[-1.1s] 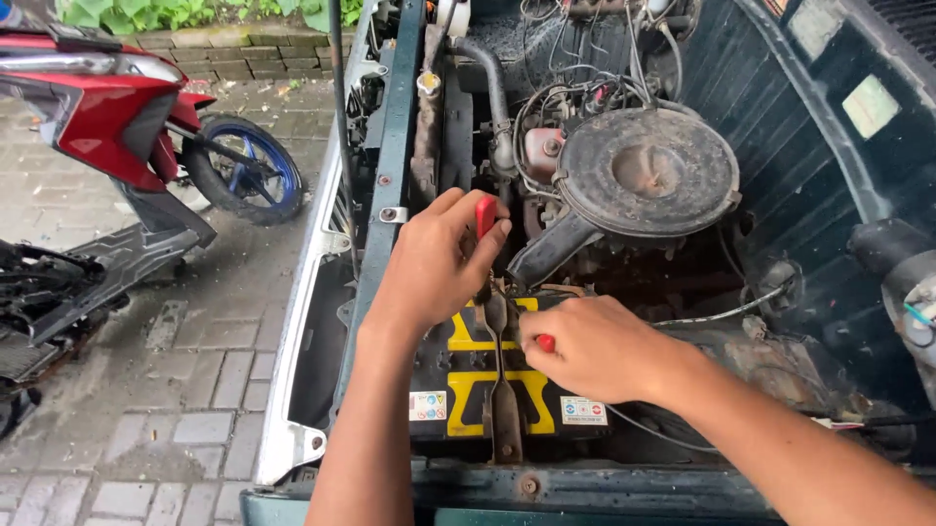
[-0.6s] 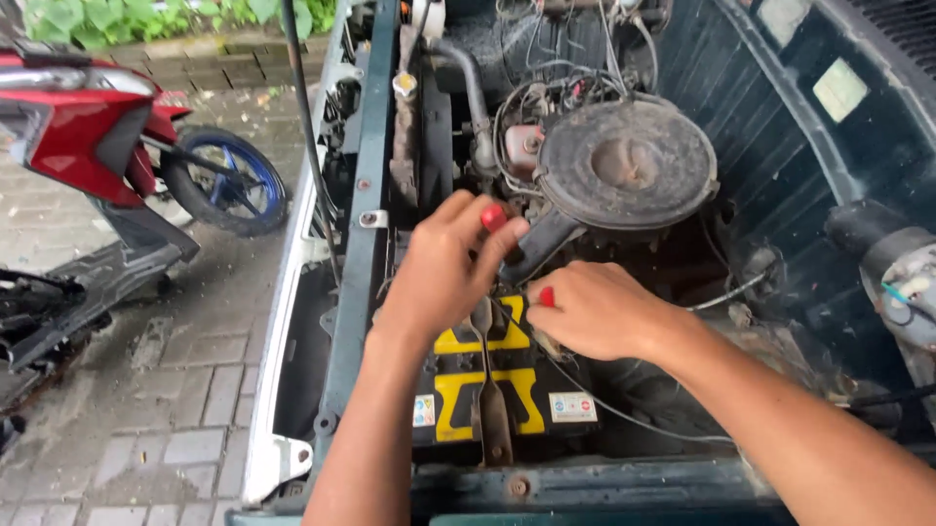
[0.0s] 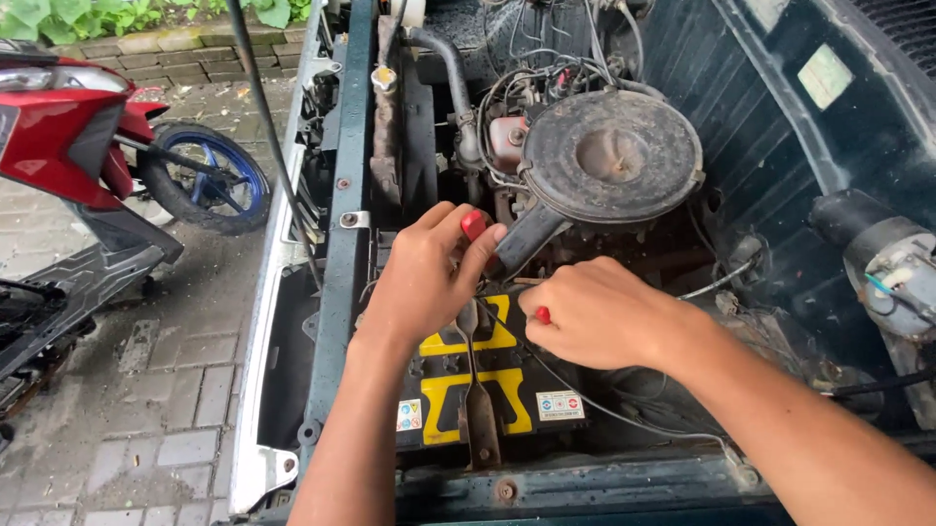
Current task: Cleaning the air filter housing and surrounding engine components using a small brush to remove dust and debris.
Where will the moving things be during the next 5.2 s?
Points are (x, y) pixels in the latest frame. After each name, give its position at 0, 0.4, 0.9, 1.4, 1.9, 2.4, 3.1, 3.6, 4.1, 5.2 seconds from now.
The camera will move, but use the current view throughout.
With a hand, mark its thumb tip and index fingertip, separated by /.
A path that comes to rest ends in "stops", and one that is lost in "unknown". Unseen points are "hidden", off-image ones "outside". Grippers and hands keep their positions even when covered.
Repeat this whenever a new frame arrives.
small wooden paintbrush with red tip: (541, 317) (559, 323) (573, 316) (545, 318) (568, 329) (568, 286) (548, 310) (551, 291) (543, 273) (529, 268)
red-tipped hand tool: (472, 231) (476, 236) (482, 238) (484, 240) (488, 242) (488, 242) (487, 241) (484, 239) (468, 230) (447, 217)
left hand: (496, 236)/(487, 232) (495, 239)/(484, 230) (504, 246)/(493, 233) (507, 249)/(497, 230) (508, 252)/(496, 234) (511, 250)/(501, 239) (507, 246)/(498, 236) (502, 244)/(496, 234) (486, 229)/(478, 233) (470, 204)/(466, 216)
right hand: (536, 318)/(577, 341) (557, 325)/(582, 351) (589, 322)/(609, 348) (538, 316)/(543, 343) (543, 322)/(565, 348) (551, 287)/(581, 322) (535, 294)/(529, 322) (533, 294)/(518, 304) (530, 272)/(520, 281) (520, 263)/(531, 275)

